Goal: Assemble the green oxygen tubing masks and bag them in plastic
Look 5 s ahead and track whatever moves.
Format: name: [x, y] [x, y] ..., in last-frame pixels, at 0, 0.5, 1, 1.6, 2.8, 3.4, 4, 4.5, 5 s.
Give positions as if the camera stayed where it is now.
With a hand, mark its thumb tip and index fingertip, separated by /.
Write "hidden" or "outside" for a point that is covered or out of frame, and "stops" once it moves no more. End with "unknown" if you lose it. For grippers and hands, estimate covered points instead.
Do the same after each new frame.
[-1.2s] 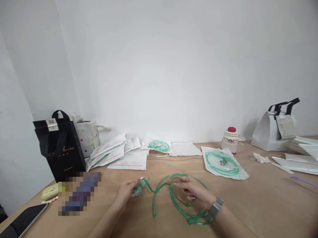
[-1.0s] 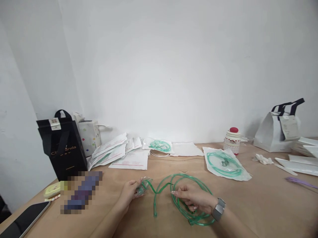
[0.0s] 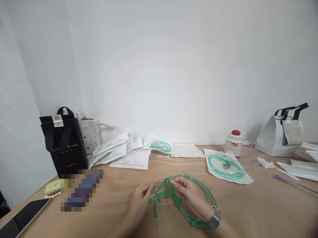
clear oxygen mask with green strap: [158, 191] [161, 195] [162, 195] [163, 201] [165, 198] [161, 203] [168, 205] [136, 180] [138, 184]
left hand: [155, 184]/[157, 193] [159, 188]/[162, 198] [159, 189]/[161, 200] [160, 188]/[164, 202] [162, 195]/[165, 190] [158, 198]/[152, 176] [165, 200]/[165, 186] [138, 176]/[134, 170] [152, 203]/[161, 206]
right hand: [171, 181]/[173, 186] [168, 184]/[170, 188] [171, 181]/[169, 181] [167, 188]/[167, 192] [169, 181]/[167, 188] [163, 197]/[165, 203] [178, 178]/[177, 186] [178, 184]/[179, 187] [210, 232]/[203, 222]

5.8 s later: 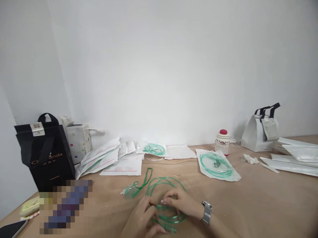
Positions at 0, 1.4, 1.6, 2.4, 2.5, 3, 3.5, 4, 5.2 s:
clear oxygen mask with green strap: [131, 191] [129, 183] [134, 183] [156, 209] [157, 207] [153, 197] [150, 196] [148, 199] [154, 206]
small metal nose clip: hidden hidden hidden [172, 180] [172, 181] [170, 182] [168, 185] [173, 181] [155, 203]
left hand: [162, 226]/[158, 218] [134, 185]/[132, 183] [137, 183]/[136, 183] [162, 217]/[157, 213] [161, 215]/[156, 214] [155, 199]/[154, 200] [151, 197]/[150, 193] [146, 190]/[148, 192] [152, 194]/[153, 200]
right hand: [163, 193]/[164, 199] [182, 176]/[182, 175] [180, 177]/[182, 175] [173, 179]/[175, 180] [172, 180]/[174, 183] [171, 181]/[173, 186] [170, 189]/[175, 188] [171, 183]/[174, 178] [155, 203]/[161, 206]

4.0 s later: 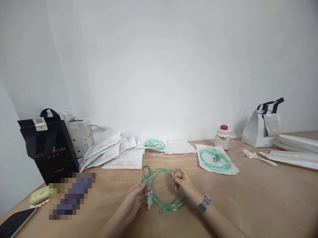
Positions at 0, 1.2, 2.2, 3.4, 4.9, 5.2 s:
clear oxygen mask with green strap: [149, 190] [155, 197] [152, 198] [153, 198] [157, 200] [160, 201]
small metal nose clip: [173, 175] [155, 195] [155, 192] [156, 189] [157, 191] [159, 191]
left hand: [147, 182]/[149, 185] [152, 186]/[153, 192] [153, 186]/[152, 195] [152, 188]/[153, 191] [155, 191]/[153, 196] [155, 192]/[154, 197]
right hand: [171, 176]/[174, 172] [156, 194]/[161, 197] [158, 191]/[165, 195] [161, 186]/[159, 194] [159, 187]/[164, 195] [160, 187]/[166, 194]

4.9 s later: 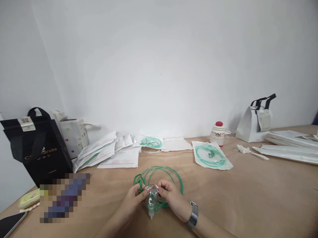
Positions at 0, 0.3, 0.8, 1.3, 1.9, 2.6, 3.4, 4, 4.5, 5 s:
right hand: [155, 185]/[160, 192] [155, 185]/[161, 192] [155, 184]/[158, 192] [154, 185]/[157, 191] [155, 187]/[161, 192] [154, 186]/[160, 192] [156, 186]/[160, 190] [155, 186]/[162, 190] [154, 191]/[160, 192] [158, 181]/[159, 187]

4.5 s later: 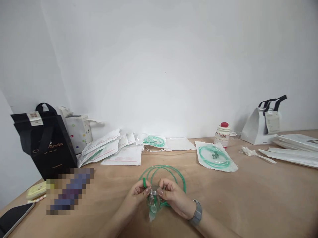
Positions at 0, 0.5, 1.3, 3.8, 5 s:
clear oxygen mask with green strap: [154, 199] [157, 193] [139, 180] [144, 189] [160, 163]
small metal nose clip: [154, 192] [157, 185] [139, 172] [139, 188] [156, 157]
left hand: [152, 188]/[150, 191] [158, 197]/[157, 182] [139, 173]/[139, 178] [154, 192]/[150, 192] [142, 177]/[139, 181]
right hand: [158, 190]/[163, 191] [162, 180]/[162, 185] [166, 210]/[165, 198] [164, 191]/[164, 195] [170, 170]/[170, 174]

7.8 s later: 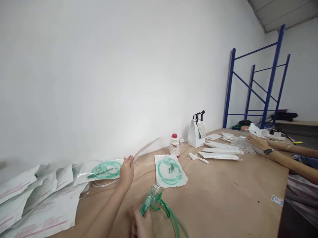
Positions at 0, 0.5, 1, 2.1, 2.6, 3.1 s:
clear oxygen mask with green strap: [155, 195] [146, 197] hidden [124, 138] [121, 161] [134, 174]
coiled green oxygen tubing: [168, 219] [168, 235] hidden [84, 200] [108, 201] [119, 195]
empty white and clear plastic pouch: [145, 149] outside outside outside outside outside
small metal nose clip: [155, 187] [149, 188] hidden [123, 122] hidden hidden
left hand: [133, 162]/[134, 157] outside outside outside outside outside
right hand: [132, 203]/[137, 211] [123, 211]/[126, 213] unknown

